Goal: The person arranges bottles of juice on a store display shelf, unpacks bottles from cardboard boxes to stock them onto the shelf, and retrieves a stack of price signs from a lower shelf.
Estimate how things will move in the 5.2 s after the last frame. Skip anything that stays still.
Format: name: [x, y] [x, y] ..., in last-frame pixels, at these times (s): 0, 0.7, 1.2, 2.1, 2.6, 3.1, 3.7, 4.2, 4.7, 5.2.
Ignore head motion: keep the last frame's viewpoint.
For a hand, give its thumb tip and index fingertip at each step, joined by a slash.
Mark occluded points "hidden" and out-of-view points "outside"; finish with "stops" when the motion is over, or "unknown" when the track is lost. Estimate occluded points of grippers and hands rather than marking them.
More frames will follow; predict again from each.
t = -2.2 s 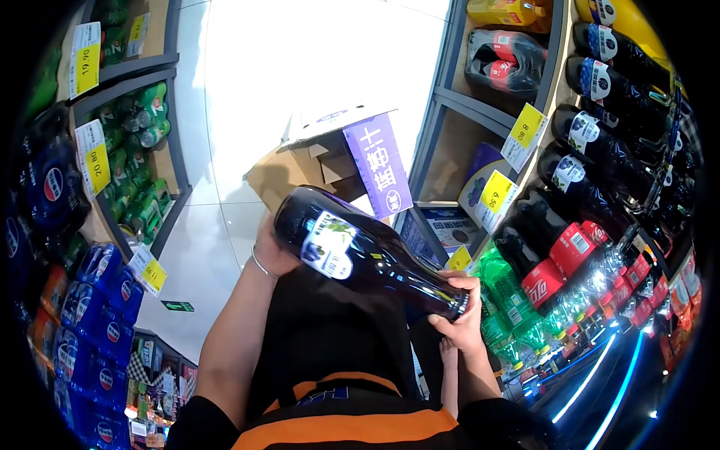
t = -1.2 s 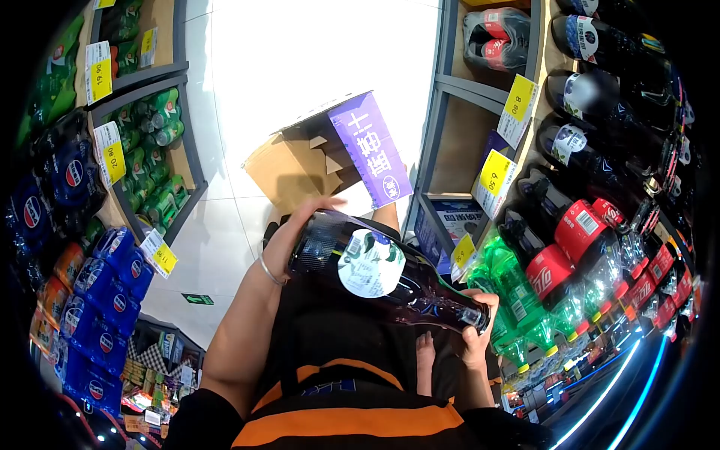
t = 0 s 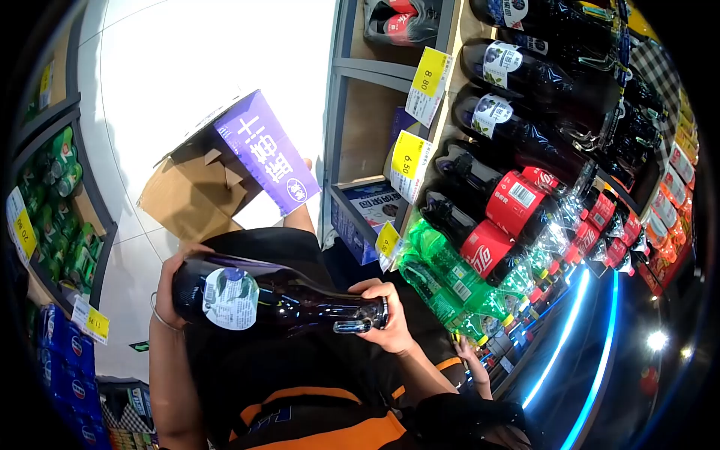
dark juice bottle with red cap: [276, 298] [224, 398] [637, 412] [627, 159] [607, 137] [612, 141] [604, 139] hidden hidden hidden
open purple cardboard box: [231, 171] [231, 171] [231, 171] [231, 171] [231, 171] [231, 171] [231, 171] [231, 171] [198, 158] [219, 137]
left hand: [177, 252]/[208, 251] [83, 315]/[122, 316] unknown
right hand: [353, 333]/[366, 295] [336, 448]/[350, 417] [624, 432]/[649, 397] [620, 159]/[620, 164] [605, 135]/[602, 149] [601, 157]/[612, 138] [601, 133]/[599, 142] [679, 228]/[679, 190] [181, 168]/[198, 159] [216, 100]/[237, 102]

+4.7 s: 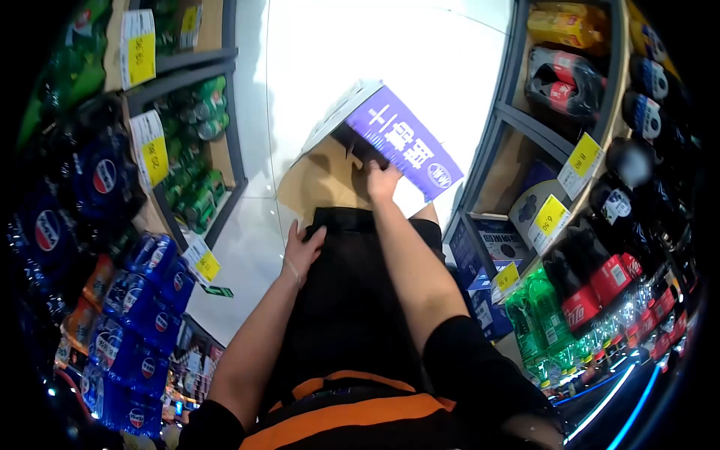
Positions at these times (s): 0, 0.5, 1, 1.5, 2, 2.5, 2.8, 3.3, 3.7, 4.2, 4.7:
dark juice bottle with red cap: hidden hidden [387, 108] [453, 169] [564, 426] [623, 419] hidden hidden [681, 304] [680, 301] [671, 276]
open purple cardboard box: [371, 155] [395, 144] [381, 146] [397, 122] [395, 69] stops
left hand: [322, 228]/[301, 222] [351, 183]/[348, 177] [344, 182]/[345, 187] [340, 123]/[327, 124] [607, 372]/[600, 318] [666, 358]/[643, 368] unknown
right hand: [370, 164]/[384, 160] [411, 114]/[425, 121] [378, 110]/[389, 83] [478, 220]/[499, 196] unknown

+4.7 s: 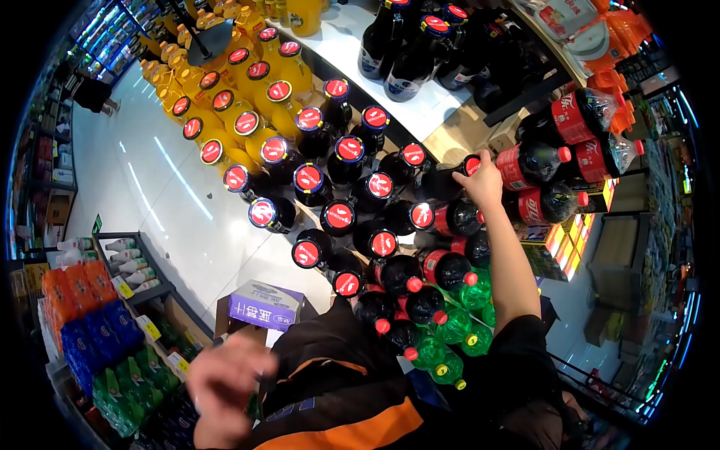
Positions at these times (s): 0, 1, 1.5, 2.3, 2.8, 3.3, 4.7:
dark juice bottle with red cap: [447, 180] [437, 182] [400, 212] hidden hidden hidden hidden
open purple cardboard box: [262, 314] [262, 314] [262, 314] [249, 307] [273, 358] [374, 438] outside
left hand: [244, 400]/[245, 374] [238, 409]/[225, 404] [248, 369]/[245, 370] [247, 336]/[249, 338] [270, 390]/[269, 382] outside [282, 404]/[278, 398]
right hand: [457, 176]/[477, 157] [434, 178]/[457, 165] [434, 228]/[458, 204] [311, 377]/[322, 365] [292, 395]/[322, 384] outside [372, 437]/[378, 432]

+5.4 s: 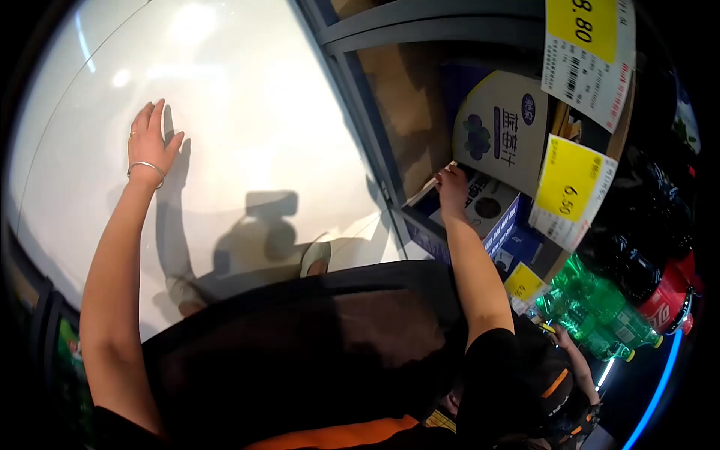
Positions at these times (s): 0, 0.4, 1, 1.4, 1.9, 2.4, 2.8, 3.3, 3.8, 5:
sealed purple and white juice carton: [497, 126] [497, 126] [496, 117] [487, 111] [468, 134] [445, 131] [447, 142] [424, 177] [374, 249] [240, 284]
stack of yellow price signs: hidden [561, 119] [561, 119] [559, 116] [528, 146] [512, 169] [499, 188] [459, 143] [448, 171] [323, 165]
left hand: [173, 135]/[160, 101] [189, 105]/[189, 59] [173, 132]/[178, 67] [176, 132]/[179, 66] [211, 131]/[212, 77] [508, 195]/[499, 174] [510, 163]/[488, 149] [495, 206]/[472, 183] [387, 183]/[357, 161] [121, 198]/[131, 173]
right hand: [442, 172]/[444, 169] [539, 186]/[529, 177] [537, 198]/[532, 188] [534, 181]/[529, 168] [495, 231]/[493, 215] [515, 202]/[508, 180] [512, 191]/[502, 166] [520, 193]/[516, 175] [519, 198]/[522, 180] [385, 184]/[362, 161]

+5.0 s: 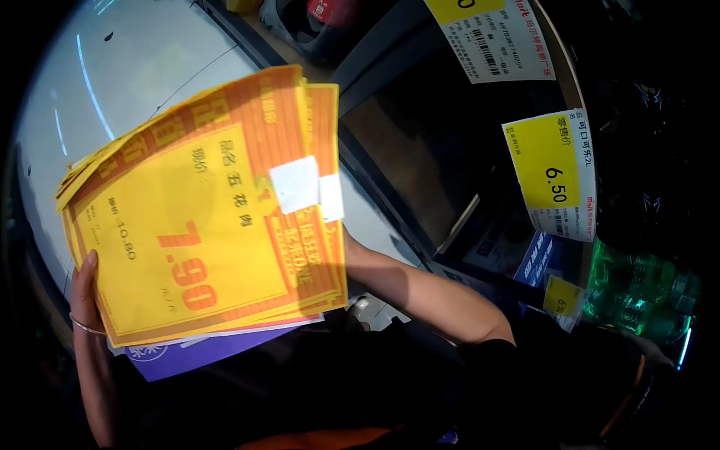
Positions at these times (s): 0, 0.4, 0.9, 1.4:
sealed purple and white juice carton: [214, 337] [162, 320] [136, 222] [110, 233]
stack of yellow price signs: [208, 214] [132, 197] [89, 246] [42, 273]
left hand: [93, 248]/[108, 238] [54, 263]/[57, 251] [95, 293]/[90, 293] [92, 281]/[80, 286]
right hand: [286, 218]/[273, 204] [192, 131]/[229, 122] [216, 196]/[230, 149] [233, 297]/[235, 261]

